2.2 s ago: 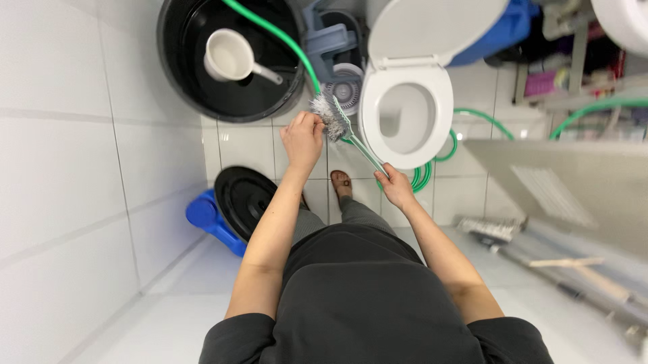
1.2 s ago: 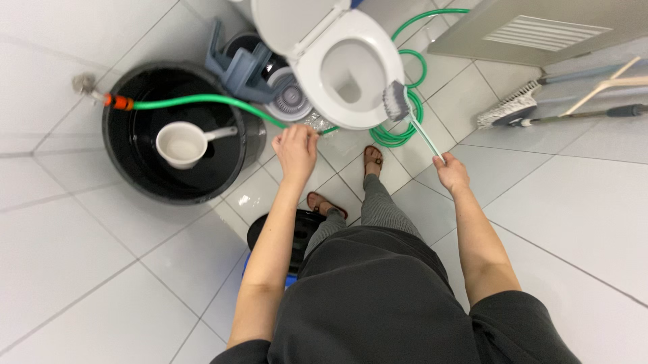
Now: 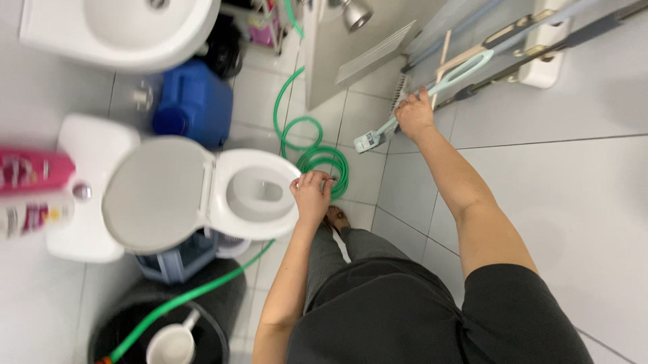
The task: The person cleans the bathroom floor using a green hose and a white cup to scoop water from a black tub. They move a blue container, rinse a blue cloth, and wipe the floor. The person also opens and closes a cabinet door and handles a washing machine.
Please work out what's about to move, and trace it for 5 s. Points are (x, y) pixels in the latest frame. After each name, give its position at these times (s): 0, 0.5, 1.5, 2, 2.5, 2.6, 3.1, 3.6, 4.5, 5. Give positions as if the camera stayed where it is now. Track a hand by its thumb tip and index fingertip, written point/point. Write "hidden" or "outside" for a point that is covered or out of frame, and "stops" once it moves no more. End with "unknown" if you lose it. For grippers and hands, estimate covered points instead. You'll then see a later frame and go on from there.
mint green toilet brush: (413, 104) (438, 64) (439, 40) (455, 28) (453, 31) (455, 30) (457, 34) (474, 7) stops
small dark clump of lint: (334, 179) hidden hidden hidden hidden hidden hidden hidden (280, 152) (238, 143)
left hand: (330, 181)/(327, 180) (344, 148)/(342, 146) (367, 135)/(364, 135) (359, 141)/(356, 141) (358, 138)/(356, 137) (357, 138)/(355, 137) (354, 145)/(352, 144) (353, 144)/(350, 143) (287, 146)/(284, 145) (235, 145)/(234, 146)
right hand: (404, 114)/(403, 113) (434, 69)/(431, 71) (432, 44)/(430, 46) (448, 30)/(447, 33) (446, 31)/(445, 31) (449, 31)/(447, 32) (447, 33)/(447, 34) (457, 25)/(459, 13) (329, 139)/(324, 131) (244, 144)/(240, 138)

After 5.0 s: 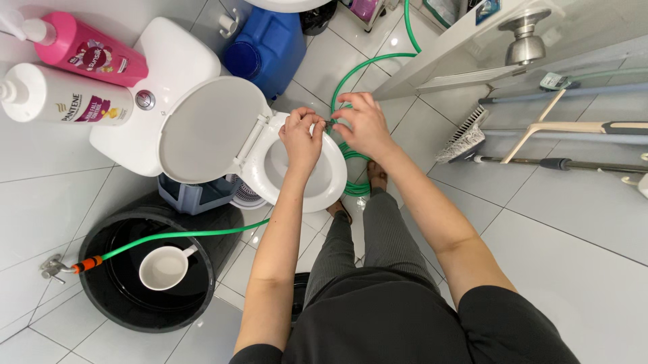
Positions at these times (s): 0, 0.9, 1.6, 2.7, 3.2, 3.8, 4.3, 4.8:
white plastic water dipper: (164, 268) (164, 268) (164, 268) (164, 268) (164, 268) (172, 250) (181, 265) (178, 306)
round black tub lid: (300, 293) (300, 293) (300, 293) (300, 293) (300, 293) (300, 293) (300, 293) (291, 305)
left hand: (324, 123)/(322, 123) (327, 145)/(323, 138) (329, 160)/(319, 149) (325, 320)/(320, 319) (317, 323)/(314, 322) (308, 305)/(306, 304) (298, 316)/(297, 316) (290, 342)/(285, 352)
right hand: (337, 128)/(336, 120) (353, 25)/(354, 18) (349, 121)/(339, 106) (310, 273)/(307, 271) (231, 266)/(228, 267) (205, 242)/(201, 235) (207, 246)/(202, 241) (205, 279)/(204, 276)

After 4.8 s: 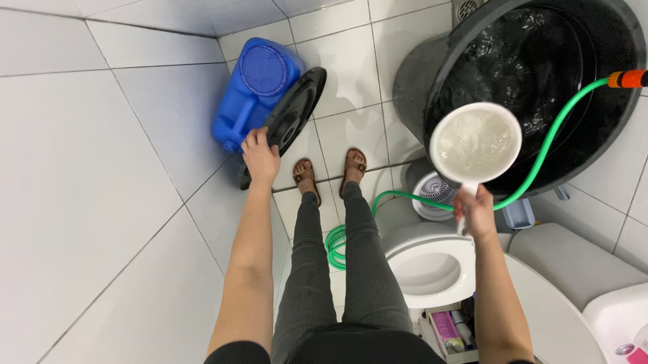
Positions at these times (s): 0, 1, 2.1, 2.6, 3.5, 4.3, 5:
white plastic water dipper: (475, 144) (301, 137) (390, 96) (496, 114) (501, 107) (495, 105) (493, 104)
round black tub lid: (289, 119) (284, 128) (337, 64) (409, 17) outside outside outside
blue plastic jerrycan: (253, 93) (253, 93) (253, 93) (253, 93) (253, 93) (271, 85) (275, 84)
left hand: (275, 148)/(265, 129) (274, 155)/(268, 135) (325, 113)/(316, 94) (382, 55)/(385, 32) outside (267, 107)/(242, 92) (274, 112)/(262, 112)
right hand: (460, 192)/(461, 191) (322, 186)/(333, 178) (390, 164)/(398, 139) (459, 172)/(472, 154) (457, 157)/(467, 148) (454, 160)/(464, 149) (452, 160)/(462, 149)

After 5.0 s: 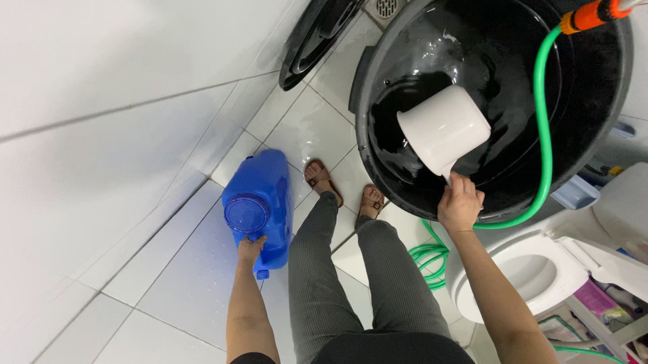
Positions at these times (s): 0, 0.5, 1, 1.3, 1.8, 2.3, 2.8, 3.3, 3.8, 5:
white plastic water dipper: (443, 129) (440, 134) (436, 133) (436, 131) (442, 127) (436, 126) (431, 128) (431, 130) (442, 124) (295, 261)
blue plastic jerrycan: (257, 209) (265, 166) (274, 137) (276, 135) (277, 135) (281, 137) (300, 111) (303, 103) (309, 119) (309, 119)
left hand: (269, 232)/(262, 236) (271, 186)/(257, 184) (281, 158)/(264, 152) (276, 157)/(260, 146) (279, 161)/(264, 143) (291, 155)/(273, 151) (312, 128)/(294, 125) (316, 117)/(297, 111) (293, 190)/(283, 178) (223, 265)/(212, 252)
right hand: (447, 188)/(450, 173) (449, 189)/(451, 173) (448, 188)/(451, 174) (448, 188)/(449, 174) (448, 187)/(452, 172) (448, 186)/(452, 171) (446, 188)/(450, 172) (446, 187)/(449, 173) (447, 186)/(453, 169) outside

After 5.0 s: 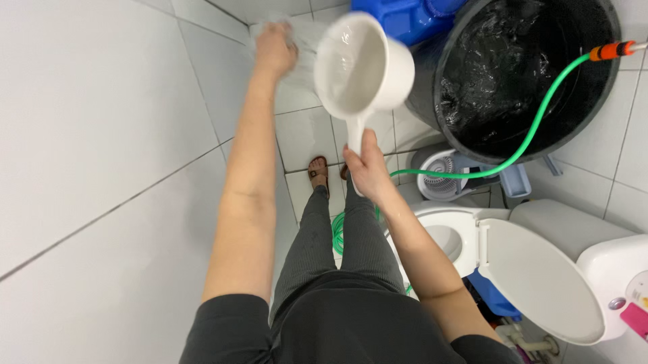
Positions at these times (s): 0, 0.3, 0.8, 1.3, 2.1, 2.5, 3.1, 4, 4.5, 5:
white plastic water dipper: (362, 69) (329, 98) (348, 206) (314, 151) (511, 134) (577, 82) stops
green garden hose: (526, 142) (526, 142) (526, 142) (526, 142) (526, 142) (526, 142) (530, 128) (531, 127) (559, 111) (563, 102)
clear plastic wrapper: (289, 42) (256, 41) hidden hidden hidden hidden hidden hidden hidden hidden
left hand: (287, 43)/(288, 24) (244, 44)/(245, 33) (285, 167)/(283, 166) (278, 124)/(274, 117) (393, 85)/(392, 77) (514, 91)/(522, 85) (613, 64)/(618, 43) (627, 49)/(615, 47) (604, 57)/(622, 42) (561, 31)/(572, 26)
right hand: (347, 149)/(353, 137) (343, 183)/(345, 162) (346, 244)/(350, 224) (309, 219)/(308, 190) (447, 176)/(463, 161) (477, 138)/(492, 129) (511, 128)/(533, 128) (519, 127)/(536, 128) (556, 104)/(580, 102) (606, 41)/(612, 35)

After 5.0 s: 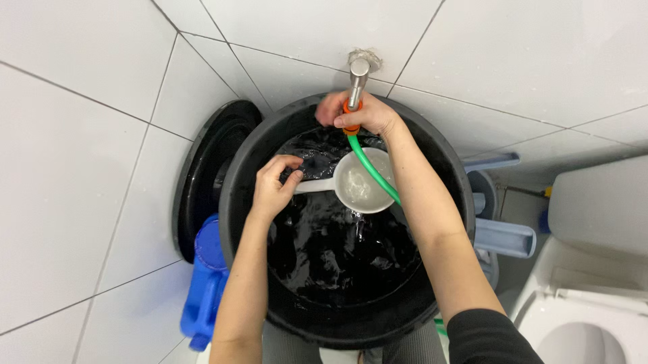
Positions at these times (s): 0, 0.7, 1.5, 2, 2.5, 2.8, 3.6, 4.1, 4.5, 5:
green garden hose: (395, 194) (390, 197) (387, 192) (384, 191) (382, 193) (381, 196) (428, 244) (446, 299) stops
left hand: (301, 171)/(299, 161) (292, 179)/(287, 158) (290, 173)/(285, 156) (290, 171)/(284, 154) (284, 170)/(277, 153) (281, 170)/(274, 154) (299, 267)/(302, 260) (332, 346)/(292, 340) outside outside
right hand: (336, 125)/(332, 117) (339, 123)/(333, 109) (340, 121)/(342, 117) (336, 109)/(347, 115) (336, 107)/(345, 114) (337, 105)/(346, 113) (435, 259)/(437, 233) outside outside outside

